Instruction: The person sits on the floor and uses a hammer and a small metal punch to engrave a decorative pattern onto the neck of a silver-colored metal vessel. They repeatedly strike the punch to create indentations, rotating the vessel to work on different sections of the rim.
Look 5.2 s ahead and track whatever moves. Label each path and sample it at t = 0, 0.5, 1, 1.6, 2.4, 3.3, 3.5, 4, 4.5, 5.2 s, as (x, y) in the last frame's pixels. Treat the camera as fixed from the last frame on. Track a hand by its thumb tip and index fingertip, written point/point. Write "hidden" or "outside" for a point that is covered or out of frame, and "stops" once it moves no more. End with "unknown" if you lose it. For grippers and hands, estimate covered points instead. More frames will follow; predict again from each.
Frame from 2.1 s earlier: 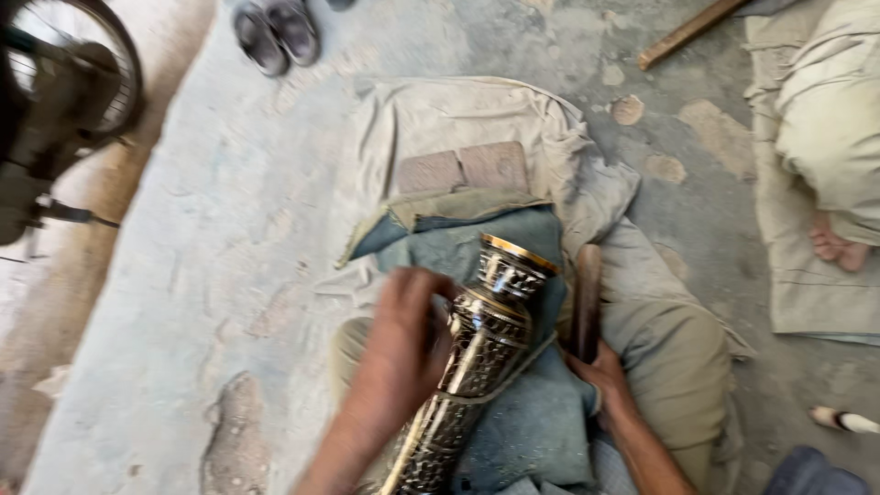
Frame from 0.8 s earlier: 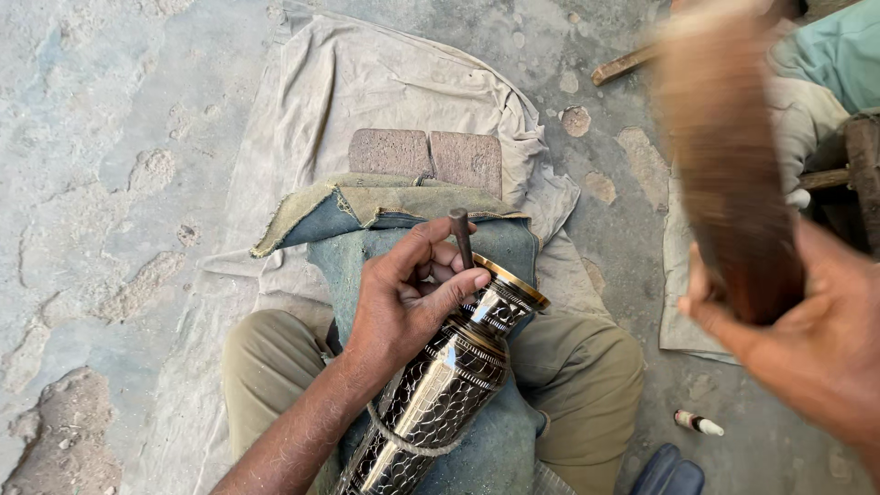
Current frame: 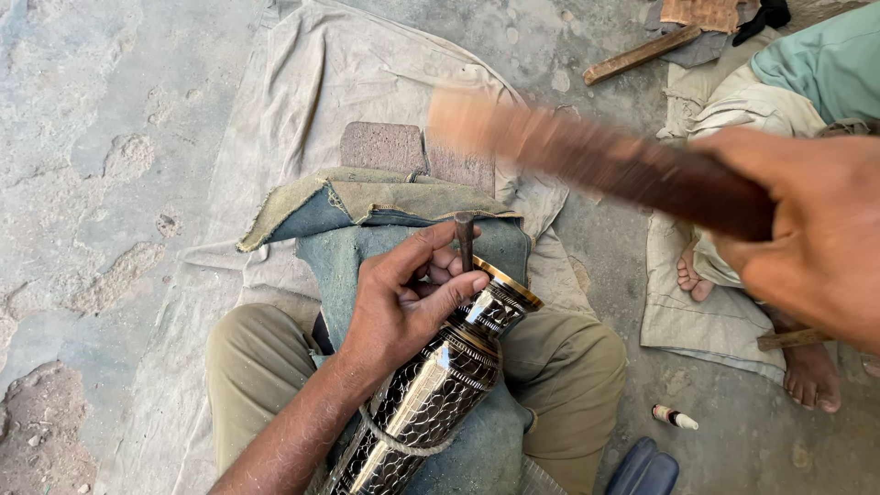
wooden mallet stick: (639, 172) (648, 135) (645, 224) (644, 205) (654, 185) (761, 175) (676, 226) (668, 237) (691, 177) (657, 229)
small metal punch: (466, 246) (469, 247) (478, 253) stops
left hand: (480, 287)/(472, 232) (481, 287)/(475, 233) (483, 290)/(481, 237) (486, 298)/(490, 240) (486, 283)/(476, 232) stops
right hand: (721, 230)/(682, 185) (691, 213)/(675, 174) (730, 258)/(692, 213) (713, 280)/(695, 241) (733, 252)/(704, 196) (691, 286)/(713, 175) (709, 283)/(698, 194) (703, 252)/(673, 188) (709, 270)/(704, 190) (713, 277)/(702, 197)

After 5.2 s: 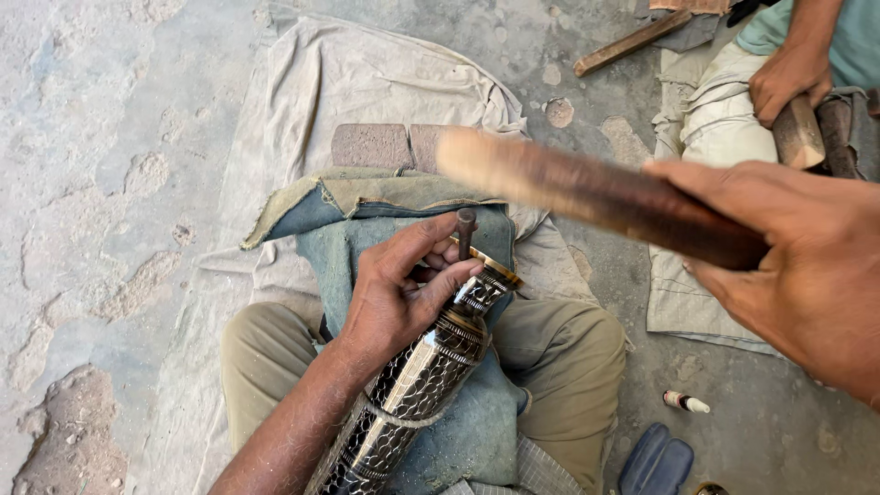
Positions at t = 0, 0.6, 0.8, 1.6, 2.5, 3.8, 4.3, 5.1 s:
wooden mallet stick: (633, 203) (680, 164) (773, 143) (677, 190) (680, 203) (813, 208) (638, 271) (677, 210)
small metal punch: (465, 238) (472, 241) (474, 240) (480, 243) (478, 241) (469, 236) (480, 252) (485, 253)
left hand: (476, 274)/(462, 221) (477, 278)/(471, 223) (478, 279)/(475, 223) (484, 279)/(480, 226) (482, 272)/(479, 220) (478, 274)/(470, 222) (484, 284)/(477, 234) (484, 286)/(482, 238)
right hand: (690, 247)/(671, 168) (688, 259)/(675, 199) (685, 254)/(681, 216) (692, 263)/(690, 188) (710, 278)/(722, 212) (685, 300)/(709, 208) (681, 320)/(667, 216) (686, 300)/(678, 210)

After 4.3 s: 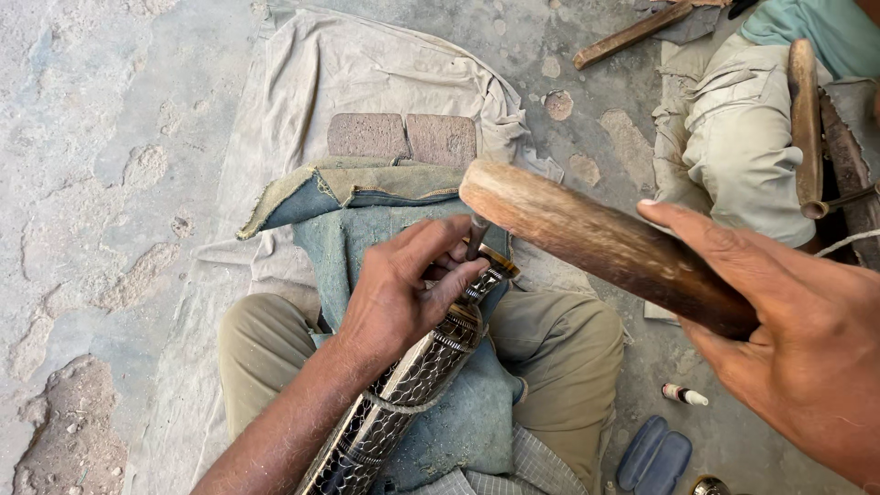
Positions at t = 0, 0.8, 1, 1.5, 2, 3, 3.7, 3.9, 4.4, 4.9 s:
wooden mallet stick: (633, 258) (678, 197) (714, 179) (663, 201) (794, 171) (634, 264) (702, 237) (681, 247) (687, 246) (633, 283)
small metal punch: (474, 241) (479, 241) (478, 240) (483, 242) (486, 244) (487, 259) (500, 258) (502, 257) (509, 260) (512, 265)
left hand: (479, 273)/(472, 222) (478, 275)/(476, 226) (481, 275)/(477, 224) (484, 275)/(481, 223) (484, 277)/(485, 226) (488, 282)/(498, 237) (494, 284)/(502, 243) (495, 284)/(504, 244) (500, 287)/(515, 242) (503, 285)/(519, 253)
right hand: (675, 307)/(660, 202) (681, 289)/(673, 197) (682, 282)/(706, 236) (675, 276)/(676, 226) (685, 268)/(703, 207) (687, 305)/(695, 249) (704, 307)/(715, 251) (698, 309)/(712, 260) (688, 311)/(701, 263) (669, 320)/(679, 287)

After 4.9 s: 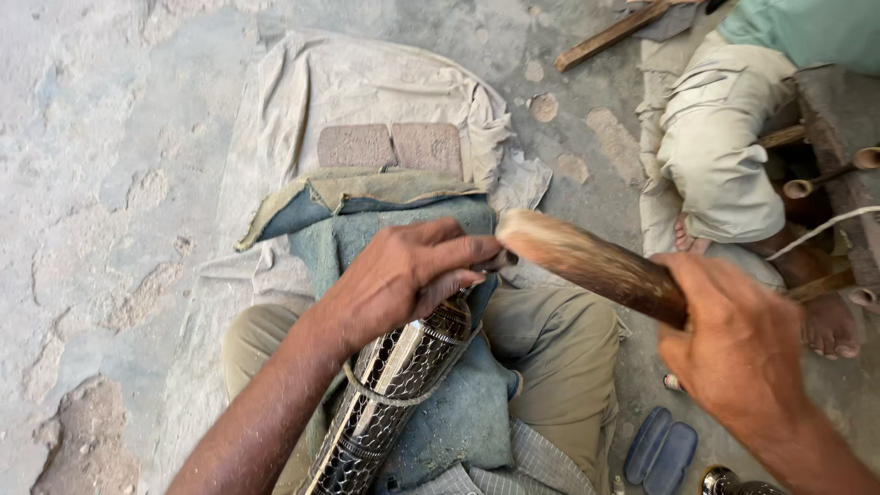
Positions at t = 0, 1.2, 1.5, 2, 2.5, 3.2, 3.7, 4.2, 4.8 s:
wooden mallet stick: (612, 272) (697, 284) (677, 233) (658, 139) (556, 328) (528, 436) (528, 436) (576, 325) (611, 358)
small metal punch: (495, 261) (483, 233) (486, 242) (447, 243) (326, 294) (269, 424) (299, 412) (487, 286) (501, 286)
left hand: (487, 281)/(501, 250) (479, 266)/(485, 220) (476, 270)/(486, 224) (461, 265)/(439, 239) (352, 317)/(335, 300) (286, 403)/(277, 394) (349, 401)/(331, 387) (474, 303)/(490, 269) (482, 306)/(508, 274)
right hand: (655, 308)/(662, 275) (658, 359)/(694, 292) (667, 308)/(687, 264) (641, 239)/(643, 174) (550, 357)/(558, 325) (490, 216)/(481, 214) (508, 338)/(508, 317) (535, 383)/(575, 334) (544, 415)/(572, 381)

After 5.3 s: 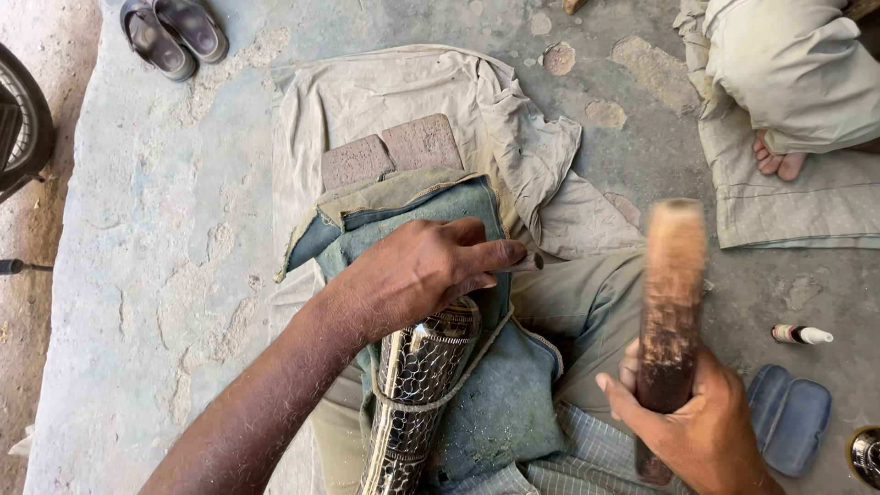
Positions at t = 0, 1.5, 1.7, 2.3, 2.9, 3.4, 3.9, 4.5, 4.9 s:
wooden mallet stick: (668, 337) (565, 344) (568, 347) (641, 219) (606, 158) (579, 256) (613, 160) (535, 229) (546, 233)
small metal punch: (520, 263) (299, 334) (366, 298) (466, 274) (458, 277) (465, 285) (436, 269) (447, 276) (455, 282)
left hand: (496, 289)/(523, 251) (324, 350)/(306, 330) (390, 325)/(380, 310) (467, 310)/(467, 257) (457, 316)/(454, 259) (463, 319)/(461, 259) (448, 303)/(432, 270) (455, 306)/(444, 252) (459, 315)/(453, 256)
right hand: (607, 383)/(631, 363) (561, 356)/(558, 322) (565, 358)/(564, 328) (630, 308)/(636, 280) (637, 259)/(617, 219) (656, 298)/(647, 263) (647, 278)/(639, 233) (635, 266)/(610, 227) (651, 266)/(631, 233)

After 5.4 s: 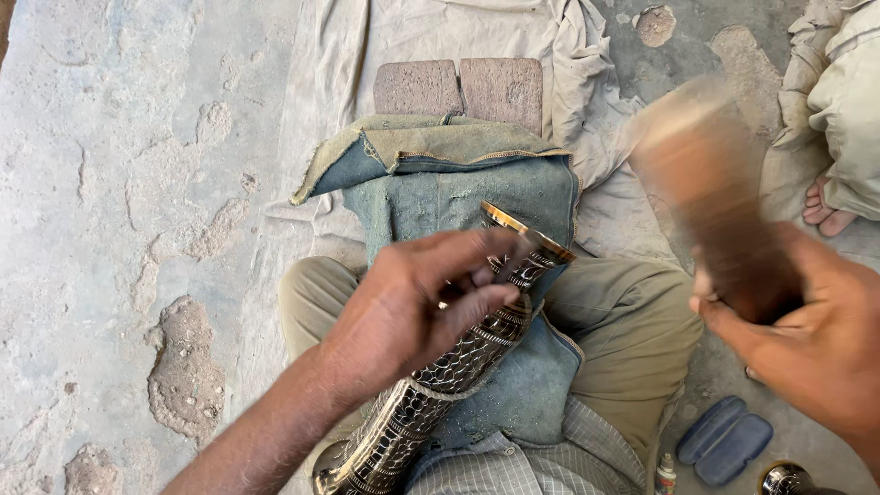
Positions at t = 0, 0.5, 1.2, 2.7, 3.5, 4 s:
wooden mallet stick: (726, 227) (751, 138) (662, 228) (747, 205) (740, 162) (729, 172)
small metal punch: (512, 261) (490, 237) (508, 250) (531, 254) (507, 226) (511, 236)
left hand: (518, 300)/(528, 246) (502, 282)/(497, 216) (507, 291)/(511, 224) (522, 298)/(535, 228) (505, 275)/(513, 215) (511, 282)/(524, 214)
right hand: (711, 302)/(713, 265) (684, 251)/(673, 194) (692, 284)/(689, 240) (752, 293)/(761, 261) (739, 275)/(742, 219) (753, 267)/(728, 216)

